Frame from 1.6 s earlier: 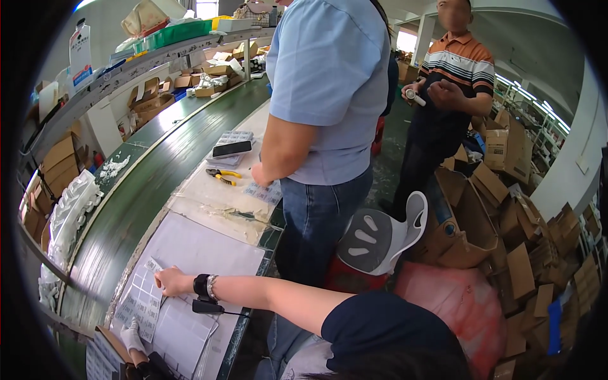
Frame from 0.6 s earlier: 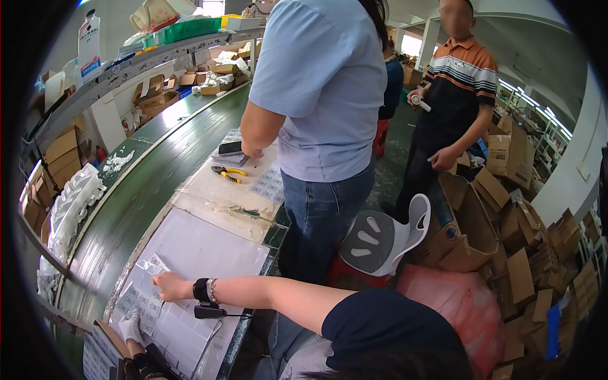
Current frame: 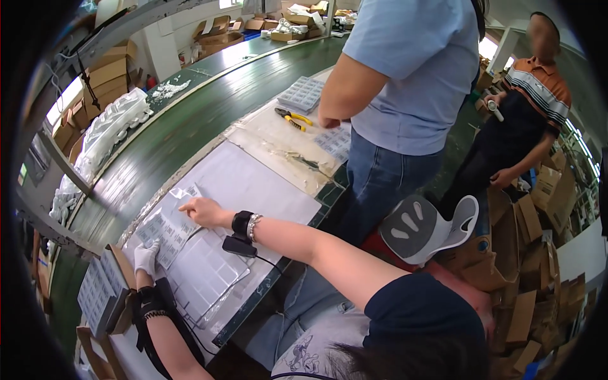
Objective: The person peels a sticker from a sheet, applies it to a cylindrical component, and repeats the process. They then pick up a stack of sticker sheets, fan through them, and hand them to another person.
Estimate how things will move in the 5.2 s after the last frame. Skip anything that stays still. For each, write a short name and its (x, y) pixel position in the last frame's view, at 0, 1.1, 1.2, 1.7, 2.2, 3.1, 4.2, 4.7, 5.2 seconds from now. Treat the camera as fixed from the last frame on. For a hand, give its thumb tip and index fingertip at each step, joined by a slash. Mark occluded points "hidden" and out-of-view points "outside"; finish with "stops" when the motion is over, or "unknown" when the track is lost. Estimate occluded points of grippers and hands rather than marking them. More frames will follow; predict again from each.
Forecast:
left hand: (156, 241)/(155, 241) (149, 250)/(146, 245) (149, 248)/(147, 244) (146, 246)/(145, 241) (147, 242)/(147, 247) (179, 218)/(165, 205) (155, 234)/(140, 225) (166, 223)/(158, 216) (183, 225)/(157, 215)
right hand: (191, 217)/(182, 213) (195, 221)/(178, 202) (195, 223)/(176, 203) (197, 226)/(179, 208) (195, 223)/(178, 204) (194, 224)/(175, 207) (197, 234)/(175, 207) (204, 226)/(181, 199) (202, 228)/(181, 210)

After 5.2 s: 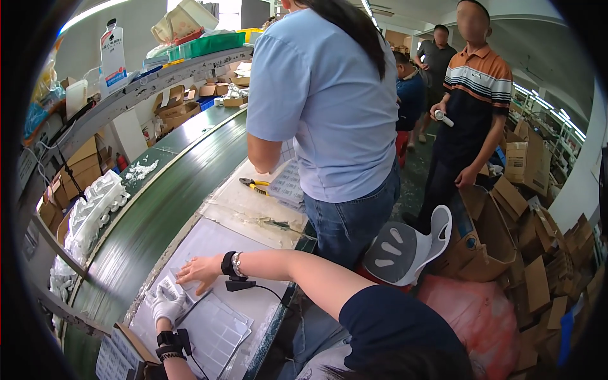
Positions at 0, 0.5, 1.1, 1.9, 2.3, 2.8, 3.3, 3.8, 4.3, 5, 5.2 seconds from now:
stack of grey printed sticker sheets: (178, 290) (178, 290) (178, 290) (178, 290) (178, 290) (178, 290) (178, 290) (167, 295) (165, 293) (177, 301) (175, 302)
left hand: (183, 296)/(157, 289) (184, 292)/(156, 287) (162, 289)/(153, 286) (155, 289)/(158, 288) (152, 292)/(155, 292) (149, 297)/(155, 295) (160, 288)/(158, 289) (181, 274)/(159, 265) (150, 276)/(140, 261) (164, 303)/(163, 290) (153, 302)/(149, 285)
right hand: (201, 296)/(178, 282) (199, 297)/(183, 288) (199, 307)/(180, 291) (194, 298)/(180, 286) (190, 298)/(175, 284) (187, 294)/(175, 279) (193, 282)/(181, 271) (190, 279)/(173, 271) (192, 281)/(176, 269) (201, 291)/(186, 285) (199, 290)/(186, 284)

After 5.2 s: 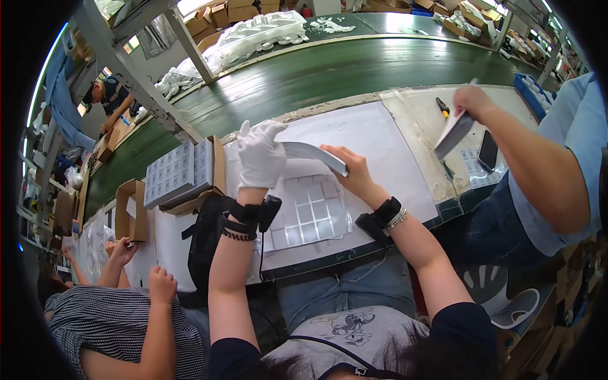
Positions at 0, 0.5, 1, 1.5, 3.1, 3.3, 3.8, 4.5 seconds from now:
stack of grey printed sticker sheets: (300, 159) (304, 155) (307, 155) (314, 150) (333, 152) (332, 150) (319, 161) (328, 184)
left hand: (272, 142)/(282, 124) (280, 127)/(284, 101) (299, 130)/(300, 108) (257, 114)/(244, 103) (314, 163)/(314, 154) (311, 162)/(311, 153) (287, 166)/(290, 157) (297, 184)/(300, 178)
right hand: (330, 163)/(322, 148) (329, 161)/(328, 144) (332, 161)/(331, 145) (339, 158)/(338, 146) (356, 161)/(357, 150) (354, 161)/(357, 149) (345, 165)/(345, 158) (346, 181)/(351, 167)

